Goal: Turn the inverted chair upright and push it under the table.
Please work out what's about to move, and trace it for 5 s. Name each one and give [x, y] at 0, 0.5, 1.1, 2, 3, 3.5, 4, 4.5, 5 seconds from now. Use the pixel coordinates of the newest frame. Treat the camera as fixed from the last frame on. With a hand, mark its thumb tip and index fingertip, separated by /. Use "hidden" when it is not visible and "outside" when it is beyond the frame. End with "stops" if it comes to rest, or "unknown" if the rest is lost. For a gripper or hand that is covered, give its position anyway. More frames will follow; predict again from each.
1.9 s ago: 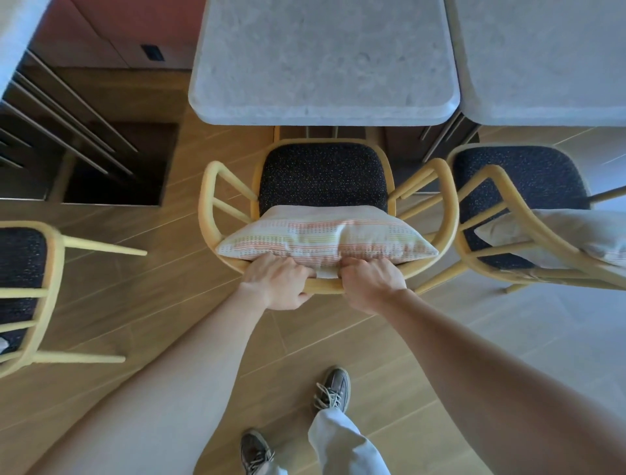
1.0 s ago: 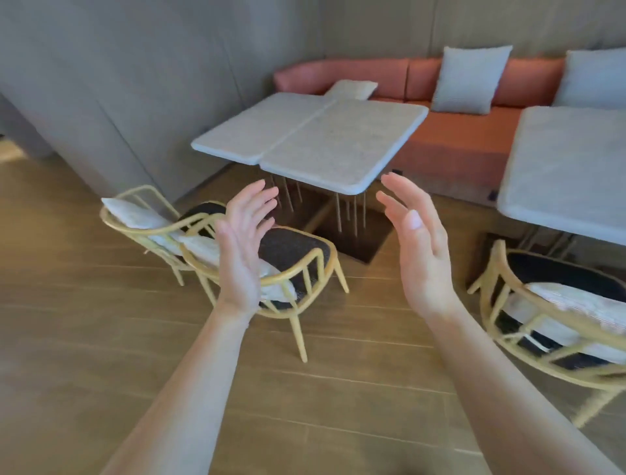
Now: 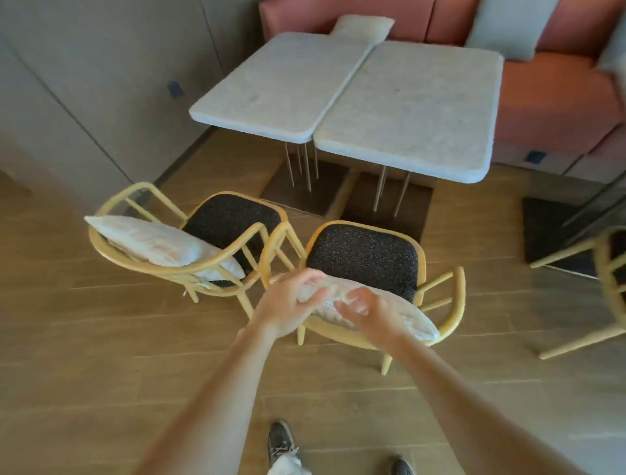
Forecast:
wooden armchair with striped cushion: [362, 282] [365, 284] [377, 247] [384, 230] [382, 236] stops
wooden armchair with striped cushion: [201, 243] [201, 243] [201, 243] [201, 243] [201, 243] [201, 243] [216, 222] [243, 193] [248, 191]
left hand: [329, 287]/[327, 279] [320, 318]/[321, 313] [346, 261]/[346, 257] [355, 247]/[354, 243] outside/[15, 194] [102, 270]/[128, 254] [141, 238]/[146, 238] [183, 197]/[184, 200] [187, 193]/[187, 194]
right hand: [333, 304]/[344, 300] [351, 327]/[352, 326] [368, 266]/[370, 269] [364, 253]/[377, 251] [122, 199]/[127, 201] [114, 267]/[140, 254] [161, 244]/[170, 248] [198, 200]/[204, 206] [199, 196]/[207, 202]

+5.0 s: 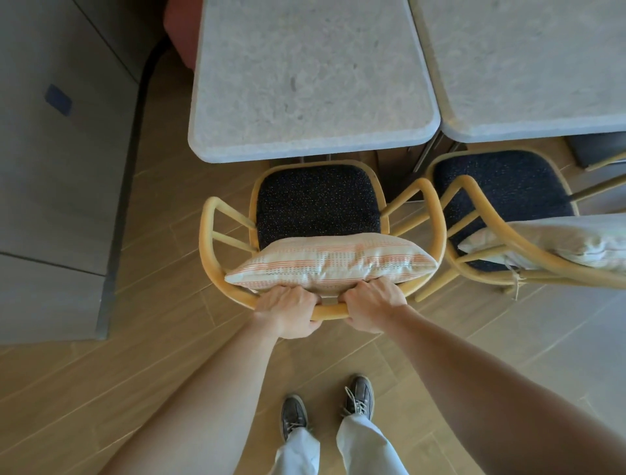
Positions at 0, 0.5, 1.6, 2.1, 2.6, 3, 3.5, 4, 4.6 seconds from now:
wooden armchair with striped cushion: [518, 217] [518, 217] [518, 217] [518, 217] [530, 219] [539, 232] stops
left hand: [320, 312]/[311, 311] [323, 309]/[310, 309] outside outside outside/[599, 284] outside outside outside [610, 360]/[468, 238]
right hand: [339, 307]/[346, 305] [342, 307]/[349, 304] outside outside outside outside outside outside outside

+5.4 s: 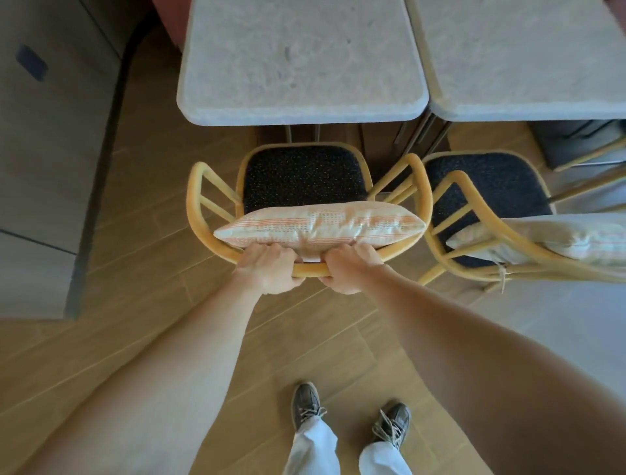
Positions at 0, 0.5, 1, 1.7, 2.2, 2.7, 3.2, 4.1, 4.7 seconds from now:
wooden armchair with striped cushion: [308, 203] [313, 234] [324, 226] [324, 226] [324, 226] hidden hidden hidden hidden
left hand: [305, 272]/[294, 267] [308, 317]/[302, 308] [256, 156]/[280, 131] unknown
right hand: [318, 270]/[329, 268] [333, 314]/[338, 308] [519, 167]/[471, 141] unknown

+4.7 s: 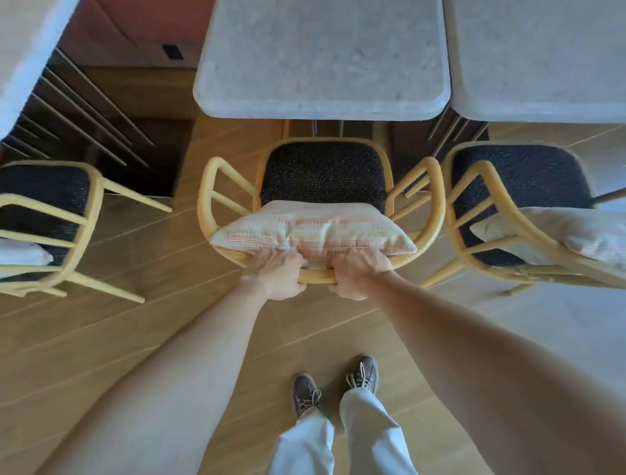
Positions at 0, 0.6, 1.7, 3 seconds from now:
wooden armchair with striped cushion: [321, 199] [321, 223] [311, 229] [311, 229]
wooden armchair with striped cushion: [533, 209] [533, 209] [533, 209] [546, 234]
left hand: [305, 281]/[304, 272] [308, 318]/[303, 303] outside outside/[612, 306]
right hand: [329, 276]/[341, 272] [324, 313]/[334, 308] unknown

